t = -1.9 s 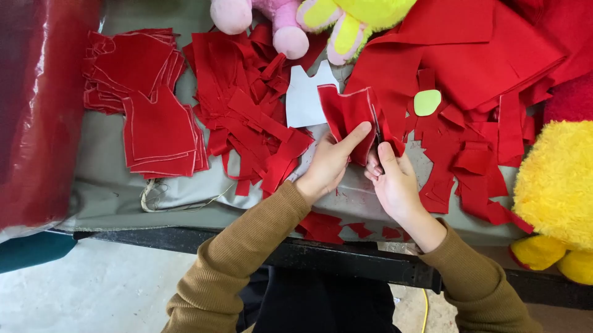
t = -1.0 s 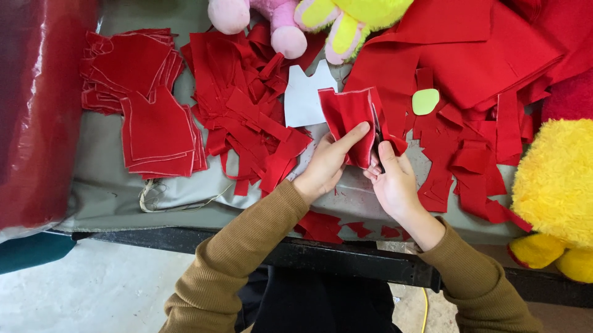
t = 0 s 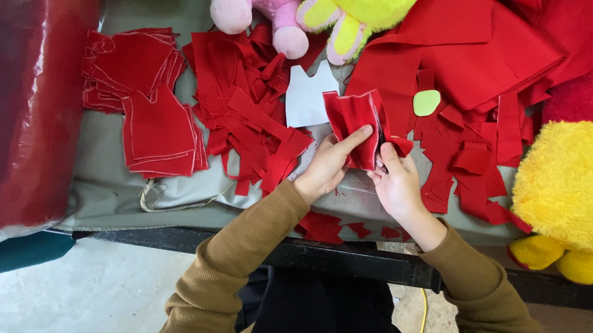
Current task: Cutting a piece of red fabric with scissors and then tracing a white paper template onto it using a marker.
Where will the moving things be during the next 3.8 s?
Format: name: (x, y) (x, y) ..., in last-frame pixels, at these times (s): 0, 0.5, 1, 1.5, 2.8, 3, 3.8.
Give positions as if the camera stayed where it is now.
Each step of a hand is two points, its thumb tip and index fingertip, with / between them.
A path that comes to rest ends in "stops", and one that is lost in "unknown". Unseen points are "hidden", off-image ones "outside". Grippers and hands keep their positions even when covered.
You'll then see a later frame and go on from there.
red fabric piece with white outline: (355, 123) (359, 131) (369, 150) (371, 156) (372, 165) (372, 155) (375, 168)
small black scissors: (381, 136) (382, 136) (390, 143) (386, 144) (387, 148) (394, 146) (390, 150)
left hand: (373, 123)/(366, 124) (364, 125)/(355, 93) (369, 137)/(369, 109) (372, 139)/(373, 117) (375, 149)/(371, 107) (368, 136)/(361, 100) (376, 154)/(385, 123)
right hand: (387, 143)/(384, 150) (391, 147)/(390, 147) (404, 150)/(405, 156) (390, 144)/(391, 141) (396, 149)/(393, 139) (401, 147)/(395, 136) (403, 157)/(394, 144)

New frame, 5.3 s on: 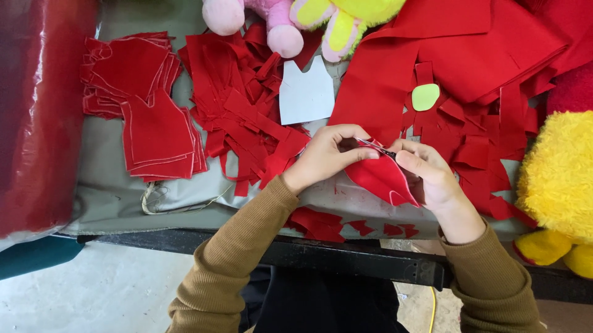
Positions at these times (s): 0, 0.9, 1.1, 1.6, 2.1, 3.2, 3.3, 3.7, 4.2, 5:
red fabric piece with white outline: (382, 176) (386, 174) (386, 174) (384, 166) (380, 132) (353, 160) (356, 158) (357, 156) stops
small black scissors: (386, 152) (388, 150) (389, 151) (422, 123) (425, 124) (400, 135) (392, 141) (388, 149) stops
left hand: (378, 153)/(378, 144) (377, 156)/(368, 154) (378, 156)/(369, 152) (382, 143)/(379, 137) (357, 123)/(336, 91) (366, 138)/(362, 130) (365, 139)/(360, 134) (368, 139)/(361, 134) (372, 144)/(367, 135) (372, 141)/(366, 134)
right hand: (395, 156)/(383, 159) (398, 153)/(388, 155) (397, 153)/(390, 154) (436, 131)/(414, 130) (409, 134)/(416, 136) (413, 142)/(397, 149) (405, 145)/(391, 157) (398, 147)/(389, 161) (393, 148)/(386, 163) (392, 147)/(388, 162)

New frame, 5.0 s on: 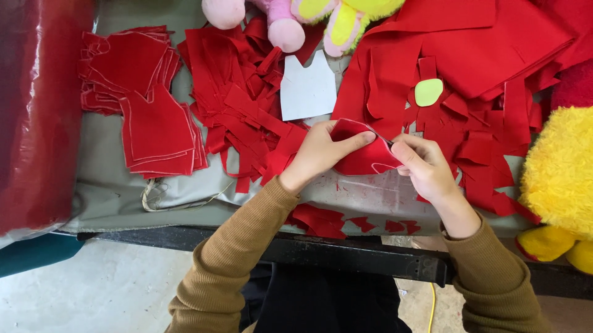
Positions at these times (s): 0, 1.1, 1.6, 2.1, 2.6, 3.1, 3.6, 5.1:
red fabric piece with white outline: (364, 152) (366, 139) (354, 126) (348, 104) (367, 113) (332, 83) (351, 97) (355, 100)
small black scissors: (388, 143) (416, 115) (403, 122) (419, 118) (449, 121) (403, 132) (389, 142) (389, 142)
left hand: (375, 137)/(369, 130) (342, 102)/(361, 112) (400, 145)/(387, 141) (355, 124)/(348, 111) (377, 134)/(382, 127) (353, 118)/(335, 87) (369, 131)/(355, 100) (372, 134)/(358, 104)
right hand: (394, 142)/(390, 158) (409, 135)/(413, 142) (391, 139)/(398, 152) (408, 136)/(406, 145) (410, 135)/(435, 133) (403, 145)/(387, 146) (399, 142)/(384, 160) (397, 145)/(389, 164)

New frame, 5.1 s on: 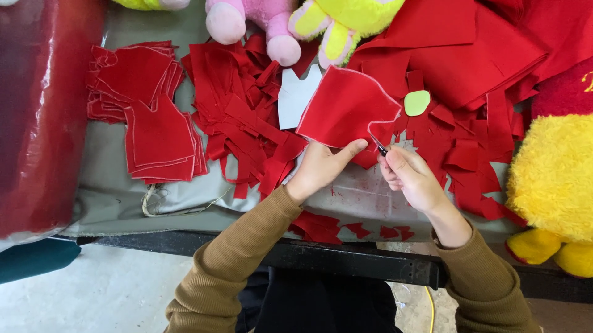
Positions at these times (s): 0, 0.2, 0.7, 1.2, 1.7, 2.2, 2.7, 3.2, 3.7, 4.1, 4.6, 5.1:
red fabric piece with white outline: (347, 108) (347, 108) (346, 108) (347, 110) (350, 113) (348, 113) (352, 115) (351, 117) (351, 118) (354, 122) (356, 120) (355, 139)
left hand: (364, 139)/(351, 112) (364, 138)/(351, 111) (364, 138)/(352, 110) (364, 142)/(354, 114) (368, 143)/(356, 115) (368, 143)/(356, 116) (370, 146)/(360, 118) (370, 148)/(360, 119) (371, 149)/(362, 123) (375, 154)/(366, 128) (375, 132)/(357, 111) (368, 144)/(341, 124)

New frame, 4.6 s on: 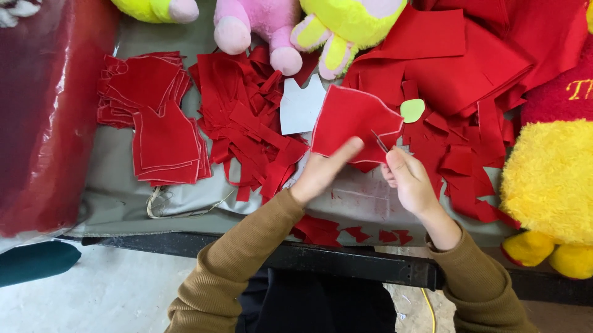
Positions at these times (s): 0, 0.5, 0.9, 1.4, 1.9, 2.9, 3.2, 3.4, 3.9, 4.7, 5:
red fabric piece with white outline: (355, 124) (354, 142) (355, 128) (355, 129) (355, 127) (356, 126) (357, 127) (355, 132) (358, 143) (357, 158) (358, 158)
left hand: (373, 133)/(356, 115) (366, 146)/(341, 128) (374, 141)/(343, 116) (376, 141)/(350, 119) (379, 140)/(352, 119) (377, 142)/(349, 118) (375, 122)/(348, 115) (324, 108)/(327, 102) (358, 143)/(356, 139) (366, 154)/(369, 151) (370, 153)/(369, 147)

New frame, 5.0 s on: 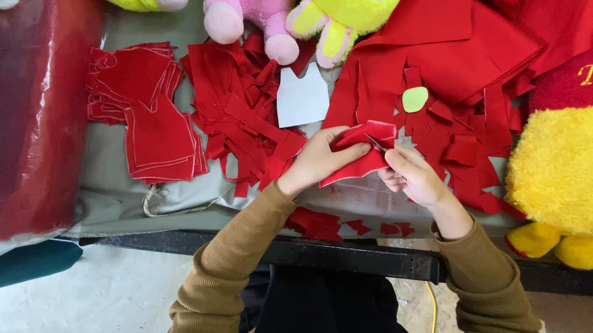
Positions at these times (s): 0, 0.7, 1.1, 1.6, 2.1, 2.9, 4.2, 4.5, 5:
left hand: (372, 148)/(371, 142) (369, 147)/(364, 147) (370, 144)/(367, 144) (363, 142)/(358, 135) (365, 143)/(360, 145) (372, 142)/(366, 146) (369, 141)/(371, 137) stops
right hand: (389, 153)/(388, 169) (387, 149)/(385, 166) (390, 145)/(380, 159) (384, 147)/(376, 157) (382, 148)/(379, 164) (383, 146)/(374, 158) stops

